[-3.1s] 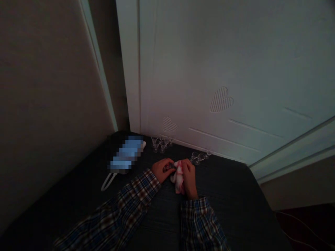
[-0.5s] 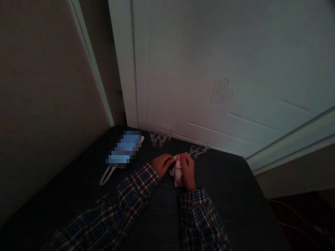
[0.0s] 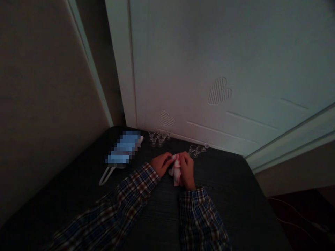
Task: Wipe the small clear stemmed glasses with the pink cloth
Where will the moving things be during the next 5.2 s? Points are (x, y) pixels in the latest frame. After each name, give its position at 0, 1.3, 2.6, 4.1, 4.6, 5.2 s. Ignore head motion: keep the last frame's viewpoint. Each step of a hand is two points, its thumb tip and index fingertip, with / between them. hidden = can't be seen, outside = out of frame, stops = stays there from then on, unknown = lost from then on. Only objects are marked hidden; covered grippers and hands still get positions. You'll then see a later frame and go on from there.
pink and white cloth: (176, 170) (177, 169) (177, 170) hidden hidden (193, 174)
small clear stemmed glass: (172, 160) (173, 158) (169, 156) (192, 150) (194, 149) (196, 150)
left hand: (173, 160)/(173, 159) (172, 159)/(172, 157) (172, 158)/(170, 154) (190, 154)/(191, 151) (191, 154)/(190, 148) (164, 146)/(164, 138)

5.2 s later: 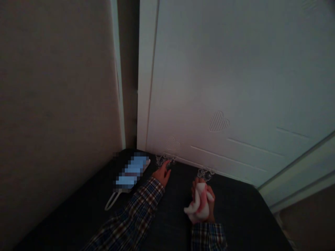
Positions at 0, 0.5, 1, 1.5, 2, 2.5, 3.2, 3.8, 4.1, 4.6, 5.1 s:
pink and white cloth: (199, 204) (196, 203) (194, 201) (189, 197) (181, 196) (182, 196) (181, 198) stops
small clear stemmed glass: (166, 163) (169, 176) (169, 178) (171, 178) (174, 182) (175, 183) (172, 182) (171, 181) (173, 184) (170, 179) (174, 185)
left hand: (170, 170)/(170, 162) (171, 179)/(171, 178) (170, 184)/(171, 172) (172, 182)/(174, 176) (173, 185)/(175, 181) (174, 186)/(172, 183) (174, 184)/(173, 181) (173, 181)/(172, 178) (175, 184)/(174, 183) (172, 180)/(171, 180) (176, 186)/(175, 186)
right hand: (202, 188)/(201, 184) (199, 187)/(196, 186) (199, 183)/(196, 188) (198, 181)/(195, 185) (185, 184)/(182, 183) (188, 183)/(186, 183) (184, 183)/(180, 185) (184, 183)/(181, 186) (182, 183)/(180, 185) (176, 187)/(175, 184) (182, 184)/(180, 182)

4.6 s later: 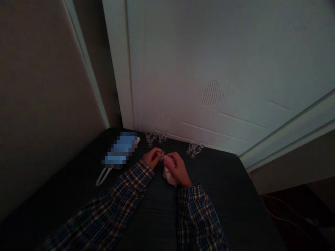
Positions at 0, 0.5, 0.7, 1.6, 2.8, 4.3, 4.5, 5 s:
pink and white cloth: (170, 171) (170, 170) (170, 170) (171, 174) (169, 175) (158, 165) (157, 166) (160, 168)
right hand: (168, 160)/(167, 158) (173, 157)/(171, 156) (173, 157)/(171, 156) (170, 159)/(168, 160) (174, 159)/(171, 159) (161, 154)/(161, 154) (162, 155)/(162, 155) (163, 157)/(163, 157)

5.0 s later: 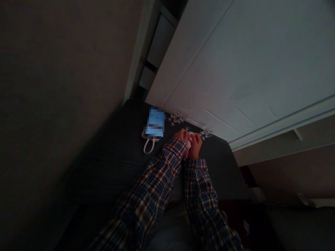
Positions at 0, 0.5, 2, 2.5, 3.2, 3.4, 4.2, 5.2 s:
small clear stemmed glass: (186, 131) (188, 130) (187, 132) (191, 136) (190, 134) (191, 135) (191, 135) (190, 138)
left hand: (187, 133)/(187, 134) (186, 131)/(187, 132) (187, 134)/(187, 135) (191, 137)/(190, 138) (188, 134)/(188, 136) (189, 135)/(189, 136) (190, 135)/(190, 136) (193, 139)/(191, 139)

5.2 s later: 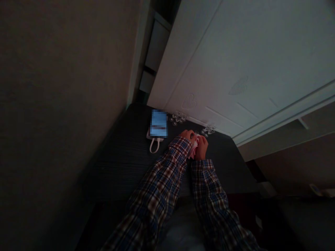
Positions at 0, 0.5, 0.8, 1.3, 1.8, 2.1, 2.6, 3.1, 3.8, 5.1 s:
small clear stemmed glass: (193, 135) (192, 134) (194, 135) (192, 134) hidden hidden hidden hidden (182, 122) (197, 134)
left hand: (197, 136)/(194, 136) (193, 133)/(192, 133) (196, 135)/(194, 136) (193, 133)/(192, 133) (196, 135)/(195, 136) (196, 135)/(194, 136) (195, 135)/(194, 136) (196, 134)/(195, 135) (186, 119)/(185, 118) (197, 134)/(197, 133)

